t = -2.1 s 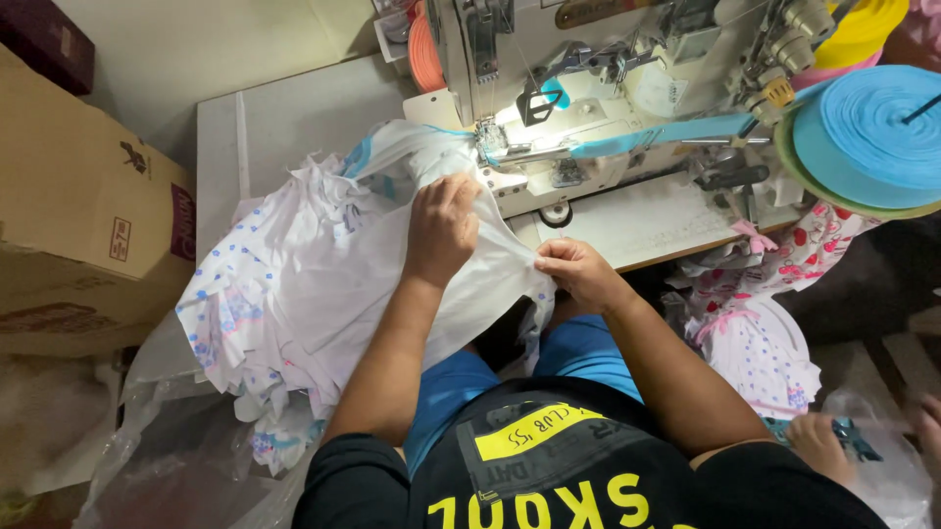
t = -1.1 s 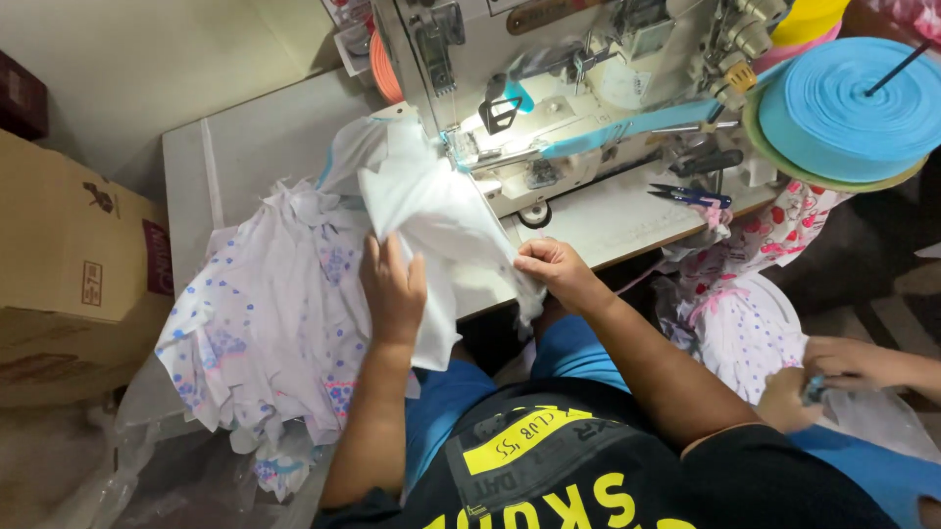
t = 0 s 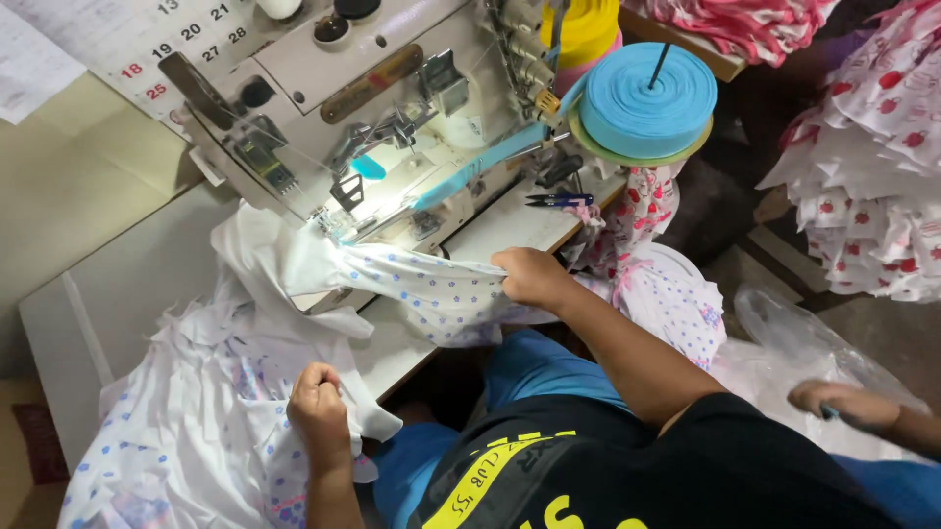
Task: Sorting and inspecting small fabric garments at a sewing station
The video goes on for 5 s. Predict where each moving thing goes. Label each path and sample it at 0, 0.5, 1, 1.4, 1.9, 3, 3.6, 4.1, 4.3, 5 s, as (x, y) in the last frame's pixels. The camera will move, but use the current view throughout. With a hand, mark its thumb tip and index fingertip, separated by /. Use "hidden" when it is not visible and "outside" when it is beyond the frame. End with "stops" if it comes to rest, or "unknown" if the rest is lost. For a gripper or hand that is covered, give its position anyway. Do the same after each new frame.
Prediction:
white garment with blue dots: (375, 272) (396, 334) (368, 301) (356, 312) (336, 285) (288, 228) (394, 338) (409, 289) (411, 267) (277, 361)
left hand: (327, 396)/(337, 390) (374, 388)/(371, 378) (416, 371)/(408, 348) (355, 389)/(361, 360) (287, 242)/(287, 224) (269, 223)/(264, 202) (356, 317)/(336, 278) (354, 333)/(374, 289) (358, 386)/(379, 370) (403, 437)/(418, 417)
right hand: (518, 282)/(514, 280) (492, 327)/(470, 327) (421, 259)/(415, 258) (400, 299)/(401, 309) (380, 286)/(381, 290) (361, 280)/(344, 263) (424, 364)/(412, 368) (457, 286)/(469, 296) (483, 242)/(493, 257) (265, 463)/(213, 457)

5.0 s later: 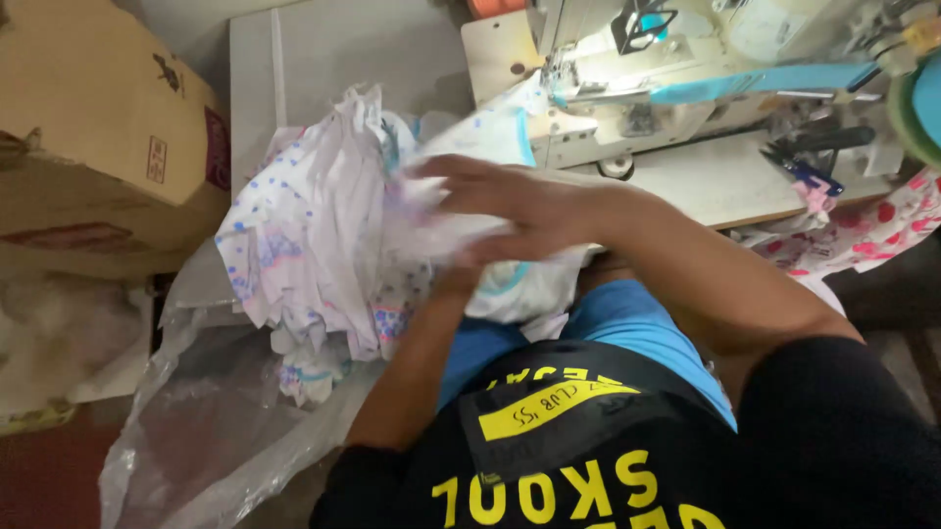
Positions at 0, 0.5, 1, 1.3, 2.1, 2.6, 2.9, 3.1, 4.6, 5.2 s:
white garment with blue dots: (478, 176) (472, 183) (540, 205) (556, 187) (545, 177) (529, 177) (529, 136) (535, 157) (455, 37) (455, 37)
white garment with blue dots: hidden hidden hidden hidden hidden hidden hidden hidden (385, 237) (359, 237)
left hand: (529, 312)/(542, 303) (470, 209)/(466, 209) (547, 156)/(550, 118) (546, 122)/(545, 93) (564, 192)/(557, 143) (507, 96)/(511, 73) (543, 211)/(536, 200) (512, 242)/(520, 235) (374, 244)/(370, 212) (316, 232)/(308, 229)
right hand: (465, 258)/(422, 228) (518, 248)/(525, 224) (600, 218)/(591, 220) (611, 192)/(613, 198) (595, 208)/(600, 213) (570, 207)/(570, 212) (580, 201)/(577, 202) (580, 199)/(581, 199) (528, 209)/(515, 184) (354, 203)/(372, 185)

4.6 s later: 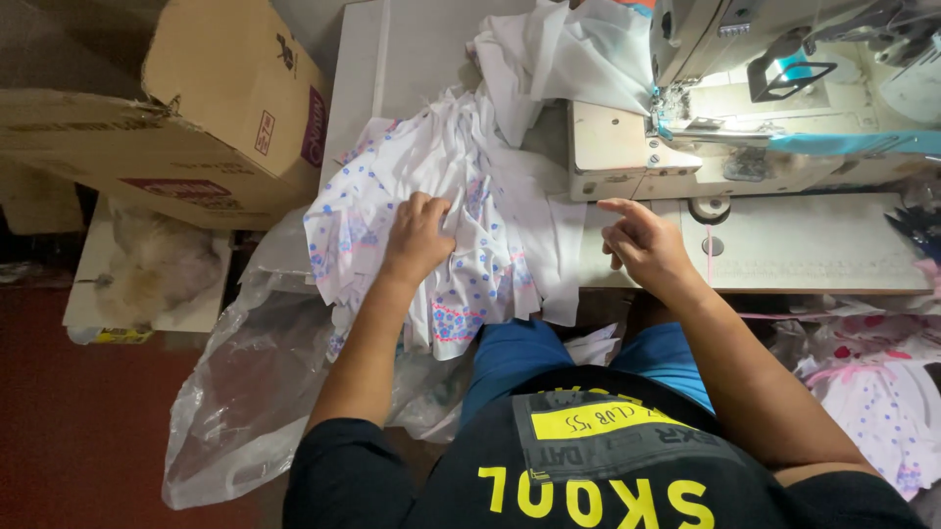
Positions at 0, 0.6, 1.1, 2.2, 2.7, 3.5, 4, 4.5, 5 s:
white garment with blue dots: (456, 235) (435, 235) (430, 214) (515, 233) (583, 227) (616, 190) (630, 163) (635, 227) (622, 196)
left hand: (444, 240)/(446, 209) (396, 224)/(390, 219) (237, 144)/(222, 132) (446, 109)/(444, 110) (615, 130)/(612, 137) (561, 227)/(575, 220) (589, 102)/(586, 83) (581, 271)/(590, 273) (573, 254)/(592, 243)
right hand: (609, 234)/(599, 207) (437, 202)/(456, 185) (616, 189)/(609, 183) (561, 268)/(568, 272) (624, 248)/(633, 256) (672, 249)/(664, 253) (654, 198)/(653, 212) (774, 287)/(743, 263) (663, 215)/(654, 228)

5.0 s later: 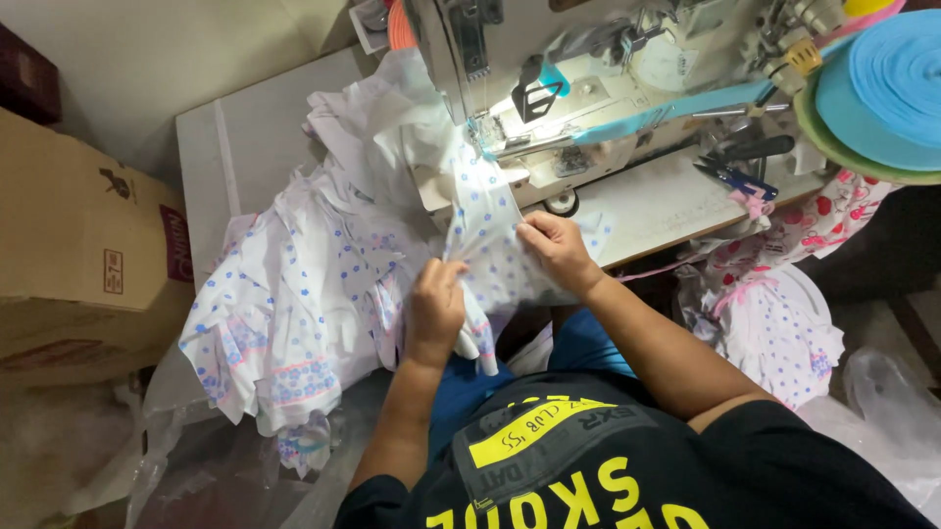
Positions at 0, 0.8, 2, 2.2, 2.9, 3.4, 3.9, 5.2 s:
white garment with blue dots: (478, 220) (439, 159) (497, 269) (519, 264) (394, 273) (437, 267) (441, 226) (476, 224)
left hand: (454, 286)/(467, 270) (477, 191)/(475, 186) (485, 258)/(474, 224) (476, 248)/(470, 207) (412, 329)/(425, 337) (456, 196)/(469, 176) (497, 192)/(474, 157) (473, 196)/(460, 160)
right hand: (519, 225)/(517, 238) (514, 224)/(508, 218) (499, 252)/(485, 256) (558, 275)/(545, 274) (443, 256)/(444, 244) (486, 262)/(487, 266) (566, 209)/(563, 213) (540, 268)/(543, 274)

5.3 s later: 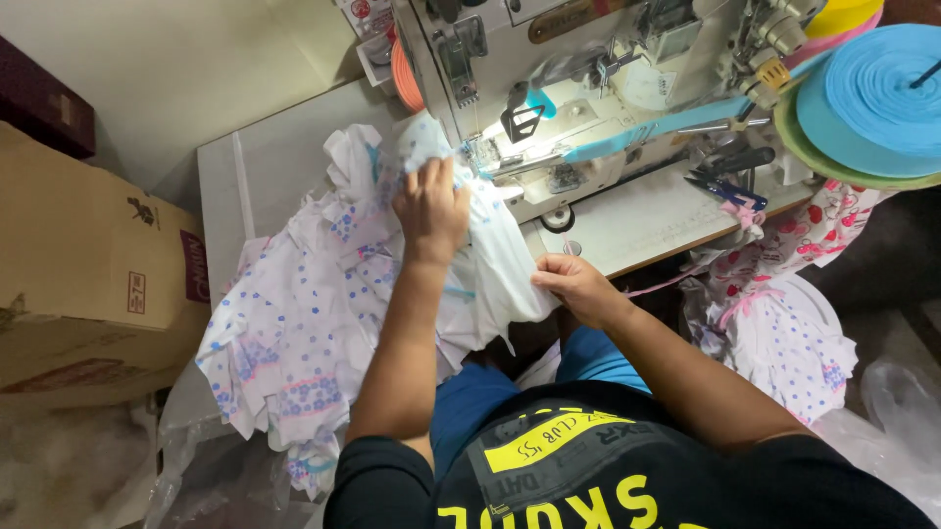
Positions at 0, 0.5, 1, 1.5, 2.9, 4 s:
white garment with blue dots: (478, 235) (459, 210) (410, 181) (352, 152) (359, 126) (359, 126)
white garment with blue dots: hidden hidden hidden hidden (299, 278) (42, 327)
left hand: (461, 192)/(453, 162) (460, 284)/(471, 272) (374, 184)/(369, 146) (312, 185)/(289, 136) (230, 267)/(228, 263) unknown
right hand: (534, 276)/(537, 281) (520, 243)/(517, 209) (495, 210)/(489, 192) (499, 254)/(489, 236) (460, 278)/(442, 260) (228, 270)/(200, 249)

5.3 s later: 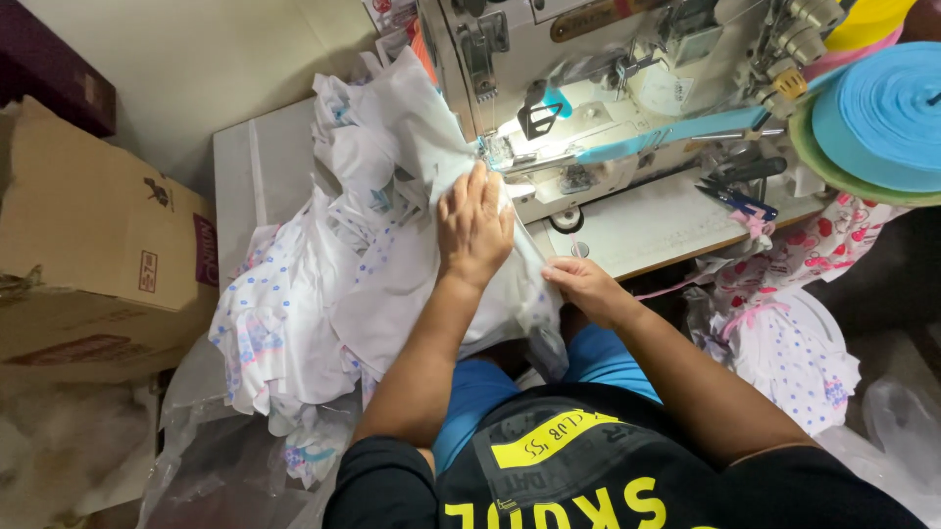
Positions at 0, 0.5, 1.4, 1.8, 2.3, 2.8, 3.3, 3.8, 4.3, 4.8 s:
white garment with blue dots: (463, 279) (467, 239) (505, 254) (500, 244) (465, 216) (449, 163) (440, 137) (477, 272) (513, 259) (405, 256)
left hand: (506, 204)/(496, 174) (429, 234)/(421, 210) (476, 308)/(486, 306) (467, 307)/(485, 290) (440, 181)/(435, 174) (470, 193)/(469, 167) (423, 130)/(422, 122) (481, 231)/(480, 196) (483, 334)/(480, 327) (372, 312)/(384, 303)
right hand: (542, 273)/(539, 282) (538, 272)/(538, 282) (622, 263)/(606, 253) (517, 230)/(519, 241) (525, 240)/(523, 251) (523, 232)/(521, 197) (509, 214)/(497, 191) (494, 292)/(483, 276) (561, 266)/(589, 280) (436, 316)/(440, 289)

